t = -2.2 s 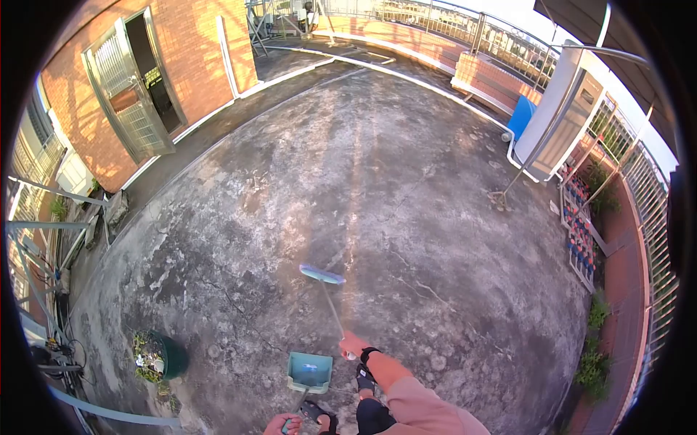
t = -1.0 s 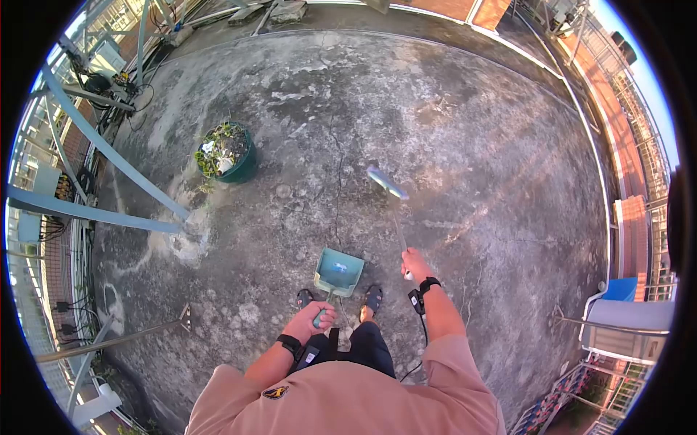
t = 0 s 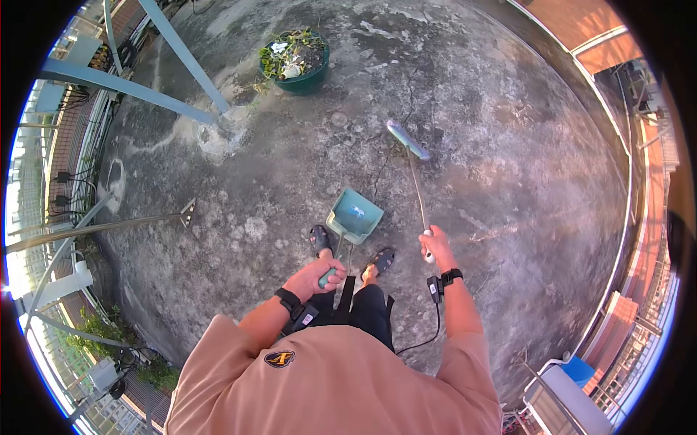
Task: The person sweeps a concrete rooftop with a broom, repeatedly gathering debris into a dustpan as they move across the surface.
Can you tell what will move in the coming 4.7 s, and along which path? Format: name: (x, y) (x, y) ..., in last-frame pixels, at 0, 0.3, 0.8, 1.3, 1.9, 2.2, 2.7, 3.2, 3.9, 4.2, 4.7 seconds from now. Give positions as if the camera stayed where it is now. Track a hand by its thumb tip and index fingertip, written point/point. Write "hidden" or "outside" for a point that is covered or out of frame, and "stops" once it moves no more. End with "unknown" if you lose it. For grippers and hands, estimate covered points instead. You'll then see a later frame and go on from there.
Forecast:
blue broom with metal handle: (408, 141) (388, 146) (346, 189) (394, 181) (404, 217) (417, 211) (509, 198) (527, 203) (489, 147) (517, 153) (452, 140)
green long-handled dustpan: (355, 215) (330, 202) (316, 207) (321, 208) (317, 201) (337, 187) (447, 178) (482, 178) (458, 141) (458, 132) (451, 126)
left hand: (343, 268)/(340, 264) (329, 256)/(326, 256) (299, 285)/(294, 287) (294, 337)/(294, 340) (290, 311)/(290, 315) (298, 277)/(293, 283) (399, 213)/(396, 212) (448, 200)/(448, 198) (440, 165)/(438, 171) (444, 159)/(442, 160) (441, 157)/(437, 153)
right hand: (421, 239)/(422, 235) (389, 246)/(393, 241) (382, 316)/(384, 307) (421, 296)/(423, 290) (408, 308)/(410, 309) (410, 307)/(411, 308) (476, 274)/(477, 271) (481, 248)/(480, 246) (482, 235)/(483, 232) (483, 208)/(492, 206) (443, 243)/(450, 231)

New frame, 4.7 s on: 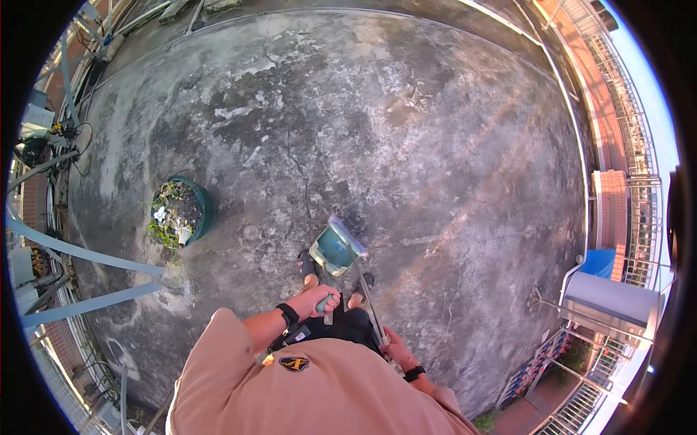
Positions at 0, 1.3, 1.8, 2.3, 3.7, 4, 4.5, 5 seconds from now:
blue broom with metal handle: (347, 237) (401, 193) (431, 159) (379, 185) (391, 124) (417, 102) (379, 153) (352, 78)
green long-handled dustpan: (333, 251) (400, 200) (367, 185) (364, 183) (355, 165) (370, 152) (373, 152) (320, 133)
left hand: (339, 294)/(333, 296) (379, 231)/(375, 233) (360, 222)/(354, 224) (368, 218)/(362, 218) (366, 202)/(360, 202) (375, 188)/(370, 190) (380, 184)/(376, 186) (343, 161)/(338, 164)
right hand: (380, 348)/(385, 326) (432, 295)/(428, 282) (417, 238)/(419, 231) (410, 296)/(410, 284) (435, 213)/(434, 205) (430, 175)/(432, 166) (453, 236)/(445, 226) (396, 145)/(397, 139)

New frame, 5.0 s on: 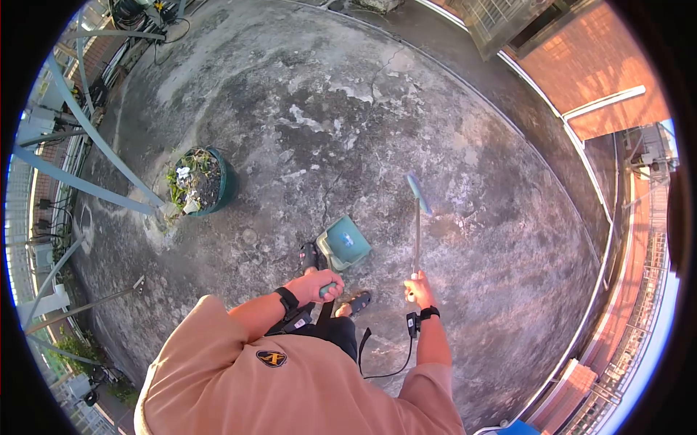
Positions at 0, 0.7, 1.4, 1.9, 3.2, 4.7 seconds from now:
blue broom with metal handle: (418, 194) (376, 209) (486, 221) (474, 224) (497, 308) (485, 286)
green long-handled dustpan: (343, 244) (337, 226) (455, 222) (466, 225) (476, 255) (484, 239)
left hand: (342, 284)/(337, 284) (342, 268)/(336, 267) (421, 261)/(418, 259) (437, 245)/(435, 242) (448, 239)/(446, 238) (461, 237)/(462, 232)
right hand: (404, 286)/(410, 279) (388, 336)/(393, 324) (445, 294)/(456, 281) (444, 328)/(447, 316) (432, 346)/(435, 344) (417, 315)/(418, 318)

